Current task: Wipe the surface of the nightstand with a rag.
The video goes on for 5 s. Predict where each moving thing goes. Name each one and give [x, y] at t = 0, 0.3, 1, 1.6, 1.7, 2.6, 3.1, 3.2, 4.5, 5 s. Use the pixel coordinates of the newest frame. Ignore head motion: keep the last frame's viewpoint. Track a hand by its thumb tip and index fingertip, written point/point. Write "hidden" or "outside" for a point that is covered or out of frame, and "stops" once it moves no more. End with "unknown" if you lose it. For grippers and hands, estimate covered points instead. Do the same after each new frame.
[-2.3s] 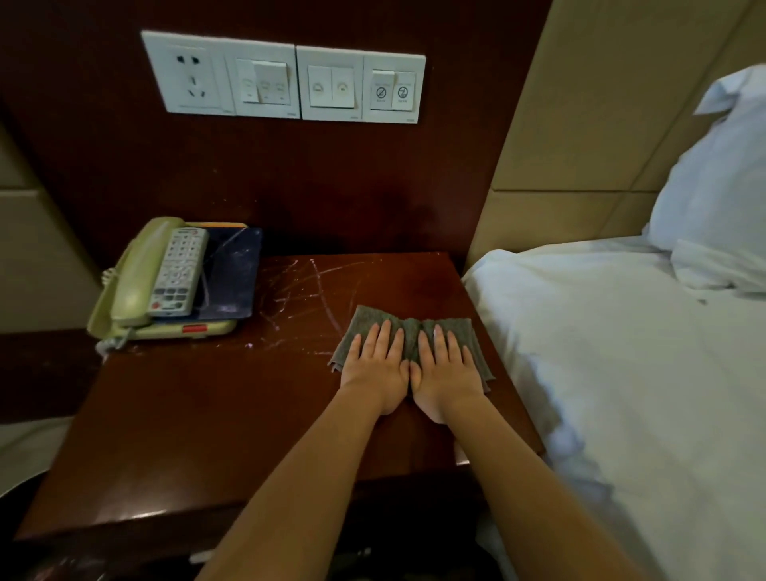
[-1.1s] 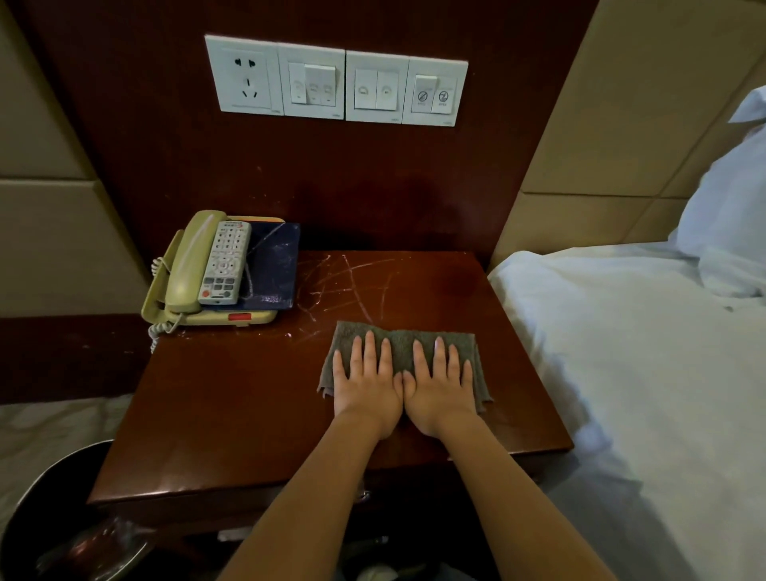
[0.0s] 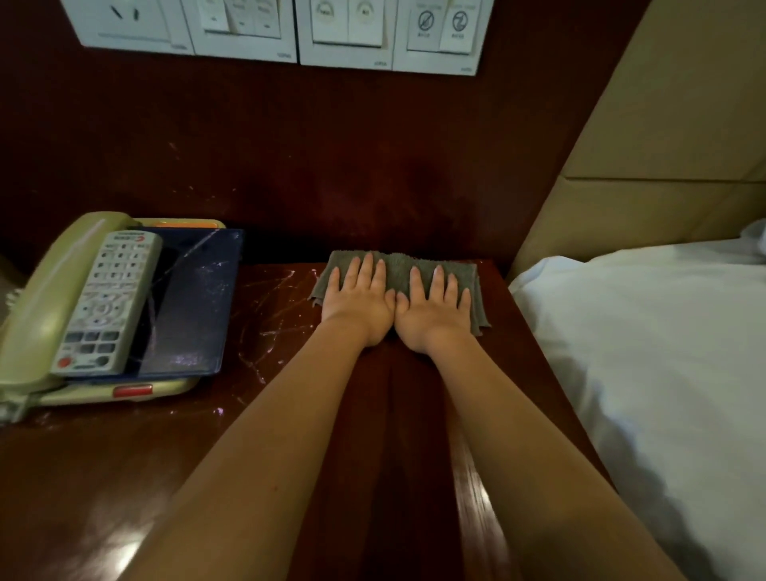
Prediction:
gray cleaning rag: [400, 285] [410, 344] [489, 455] [463, 313] [455, 290] [440, 269] [394, 300] [385, 316] [282, 512] [309, 417]
left hand: [391, 286]/[378, 256] [403, 344]/[389, 303] [485, 464]/[460, 397] [462, 313]/[441, 278] [459, 295]/[438, 263] [439, 269]/[422, 249] [384, 306]/[363, 274] [374, 324]/[353, 288] [261, 527]/[240, 452] [283, 413]/[265, 362]
right hand: [400, 292]/[417, 267] [413, 354]/[431, 319] [490, 473]/[507, 416] [469, 317]/[481, 289] [466, 298]/[477, 274] [447, 269]/[459, 250] [393, 308]/[409, 277] [383, 324]/[401, 290] [274, 545]/[275, 468] [298, 429]/[302, 376]

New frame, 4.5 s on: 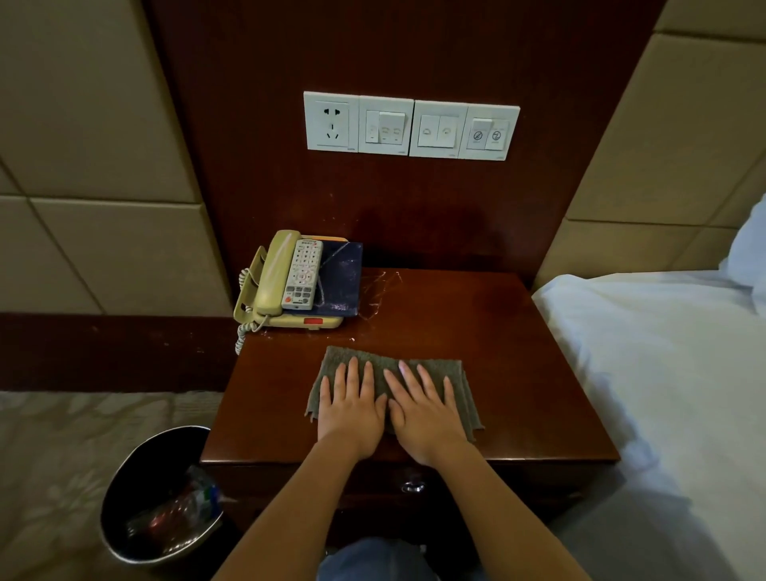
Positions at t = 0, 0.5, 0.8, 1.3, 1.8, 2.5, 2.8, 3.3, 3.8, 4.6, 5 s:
gray cleaning rag: [391, 386] [401, 348] [407, 324] [413, 285] [412, 282] [420, 356] [397, 362] [286, 370] [283, 398] [445, 414] [538, 400]
left hand: [382, 389]/[367, 356] [388, 342]/[375, 316] [393, 318]/[378, 296] [401, 281]/[390, 265] [403, 278]/[393, 262] [409, 357]/[399, 329] [384, 366]/[374, 336] [267, 373]/[257, 344] [243, 418]/[230, 382] [440, 417]/[420, 378] [541, 402]/[524, 365]
right hand: [390, 396]/[387, 365] [396, 350]/[396, 326] [401, 323]/[400, 303] [408, 285]/[408, 271] [410, 281]/[411, 267] [415, 361]/[418, 336] [390, 367]/[395, 341] [271, 374]/[278, 346] [250, 416]/[252, 382] [444, 426]/[439, 390] [544, 409]/[544, 376]

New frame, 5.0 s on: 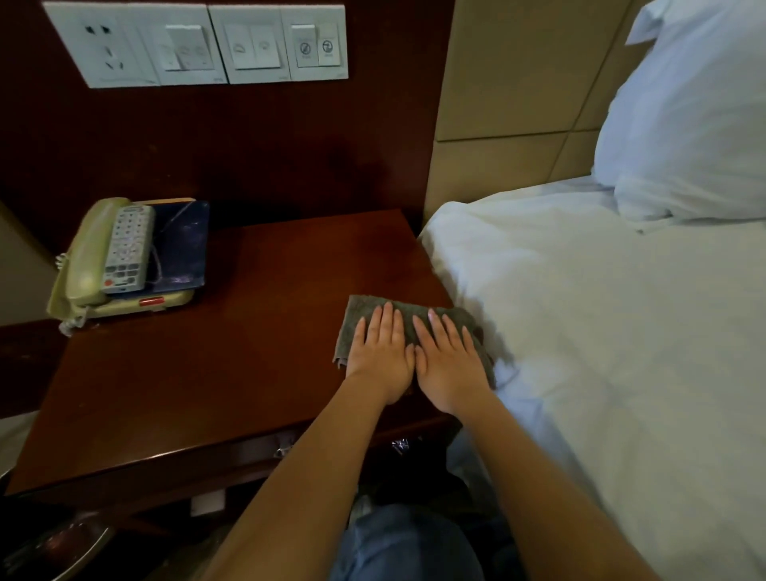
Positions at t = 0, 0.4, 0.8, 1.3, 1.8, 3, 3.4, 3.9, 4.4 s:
gray cleaning rag: [410, 335] [399, 276] [380, 225] [386, 235] [424, 333] [124, 450] [121, 406] [134, 351] [133, 353]
left hand: [411, 338]/[395, 303] [417, 279]/[408, 255] [399, 225]/[390, 208] [406, 238]/[396, 219] [453, 345]/[443, 311] [114, 440]/[103, 400] [121, 386]/[72, 370] [114, 338]/[68, 325] [104, 346]/[66, 335]
right hand: [415, 343]/[416, 311] [418, 287]/[428, 263] [404, 231]/[410, 213] [414, 248]/[418, 232] [457, 350]/[468, 322] [165, 430]/[170, 399] [132, 435]/[140, 387] [124, 373]/[133, 335] [115, 382]/[124, 342]

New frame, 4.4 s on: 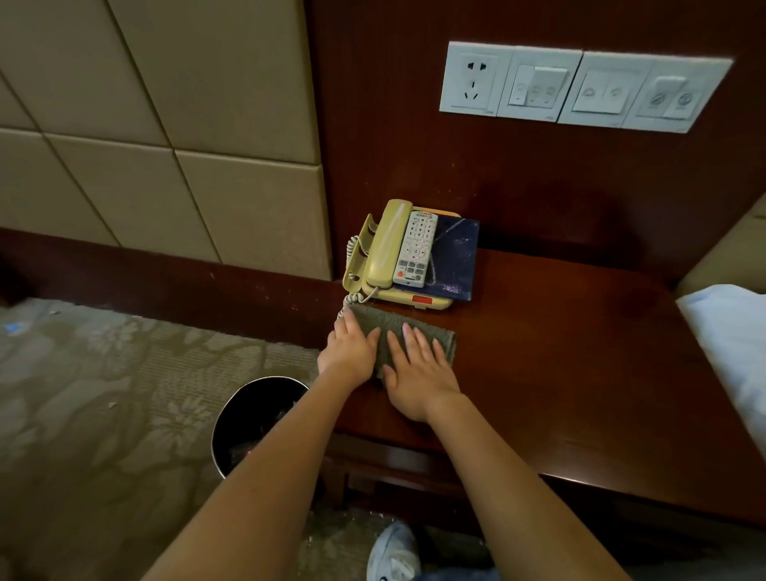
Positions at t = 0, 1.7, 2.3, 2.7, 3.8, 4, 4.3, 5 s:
gray cleaning rag: [395, 339] [413, 404] [374, 399] [378, 360] [359, 401] [430, 410] [489, 421] [603, 453]
left hand: [376, 325]/[346, 304] [409, 427]/[410, 430] [355, 407]/[322, 439] [356, 356]/[342, 362] [360, 435]/[361, 438] [455, 442]/[463, 441] [536, 442]/[529, 466] [640, 503]/[693, 467]
right hand: [386, 362]/[392, 328] [432, 463]/[403, 414] [384, 458]/[363, 398] [360, 392]/[368, 349] [384, 475]/[356, 419] [463, 479]/[439, 415] [565, 475]/[533, 426] [727, 510]/[700, 468]

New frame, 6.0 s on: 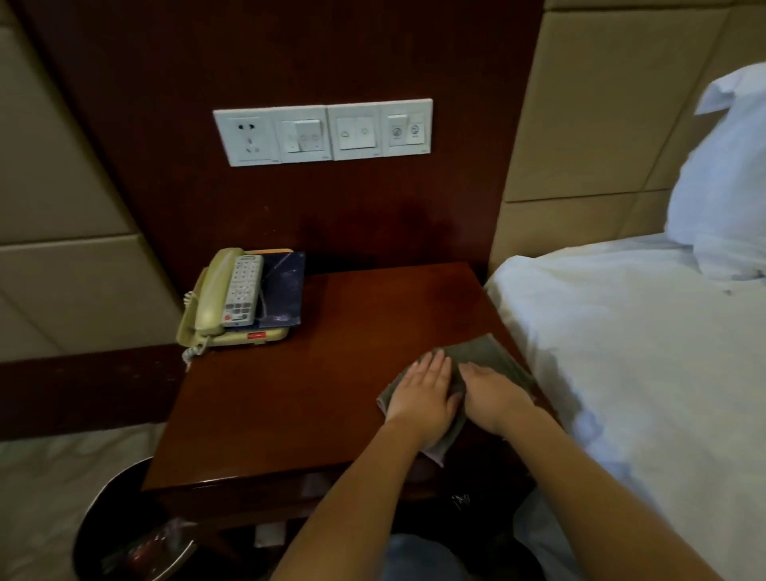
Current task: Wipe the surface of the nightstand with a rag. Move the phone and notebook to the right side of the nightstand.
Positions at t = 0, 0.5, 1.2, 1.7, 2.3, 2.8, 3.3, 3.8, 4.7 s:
gray cleaning rag: [455, 386] [266, 392] [259, 378] [263, 370] stops
yellow telephone stacked with blue notebook and remote: [242, 297] [242, 297] [242, 297] [244, 298] [261, 295] [362, 284] [453, 279] [468, 282] [470, 284]
left hand: [460, 388]/[448, 351] [285, 383]/[270, 350] [271, 362]/[264, 333] [182, 318]/[189, 334] [192, 317]/[207, 322] [299, 299]/[310, 307] [391, 290]/[400, 298] [412, 298]/[415, 309] [351, 303]/[348, 287]
right hand: [460, 389]/[457, 358] [291, 361]/[295, 356] [275, 290]/[291, 273] [298, 286]/[304, 295] [301, 285]/[301, 292] [396, 279]/[397, 285] [487, 269]/[489, 279] [502, 269]/[497, 279] [475, 260]/[490, 253]

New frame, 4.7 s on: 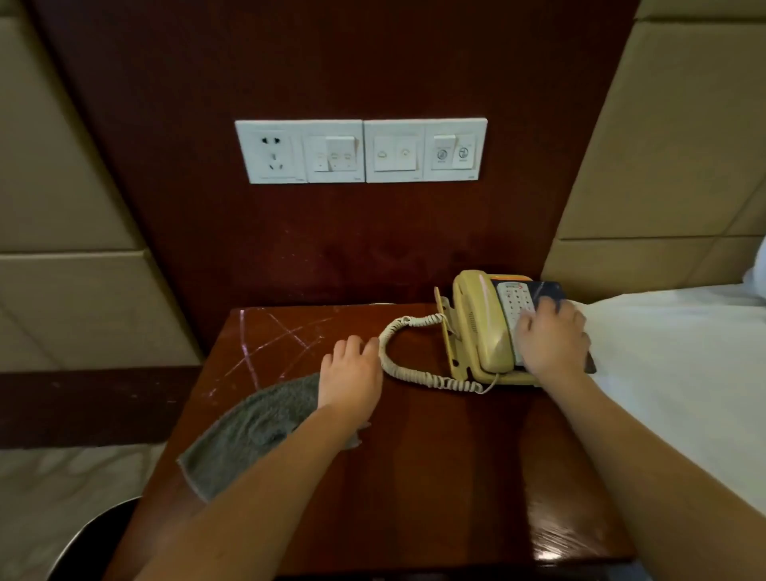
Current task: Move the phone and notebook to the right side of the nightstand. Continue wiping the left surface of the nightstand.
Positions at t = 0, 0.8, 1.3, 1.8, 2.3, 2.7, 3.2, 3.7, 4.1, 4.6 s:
gray cleaning rag: [266, 429] [254, 474] [248, 467] [266, 347] [273, 316] [270, 389] [271, 481] [293, 403] [315, 323] [311, 323]
left hand: [376, 350]/[373, 328] [257, 476]/[257, 440] [230, 460]/[204, 431] [254, 352]/[239, 328] [262, 321]/[252, 300] [261, 397]/[247, 366] [263, 479]/[247, 433] [287, 404]/[274, 369] [309, 324]/[301, 302] [304, 325]/[297, 303]
right hand: [527, 310]/[545, 301] [281, 503]/[291, 447] [257, 462]/[292, 416] [266, 350]/[279, 326] [273, 321]/[282, 301] [268, 398]/[285, 364] [273, 493]/[295, 440] [293, 410]/[310, 376] [318, 328]/[332, 307] [313, 327]/[326, 306]

